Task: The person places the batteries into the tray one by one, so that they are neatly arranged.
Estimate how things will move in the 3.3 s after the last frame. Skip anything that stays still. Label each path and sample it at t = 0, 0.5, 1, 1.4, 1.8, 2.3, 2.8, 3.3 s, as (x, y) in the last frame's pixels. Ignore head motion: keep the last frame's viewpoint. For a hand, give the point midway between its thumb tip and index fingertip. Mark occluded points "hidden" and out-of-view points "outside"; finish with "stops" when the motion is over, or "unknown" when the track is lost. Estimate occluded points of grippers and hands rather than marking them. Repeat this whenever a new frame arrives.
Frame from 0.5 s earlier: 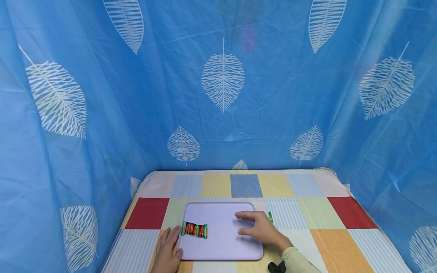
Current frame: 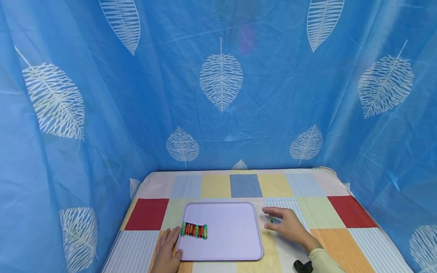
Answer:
green battery: (271, 219) (271, 219) (270, 216) (270, 215) (267, 214) (250, 216) (228, 223) (211, 231)
right hand: (265, 219) (275, 217) (271, 217) (270, 216) (267, 215) (250, 217) (227, 225) (211, 232)

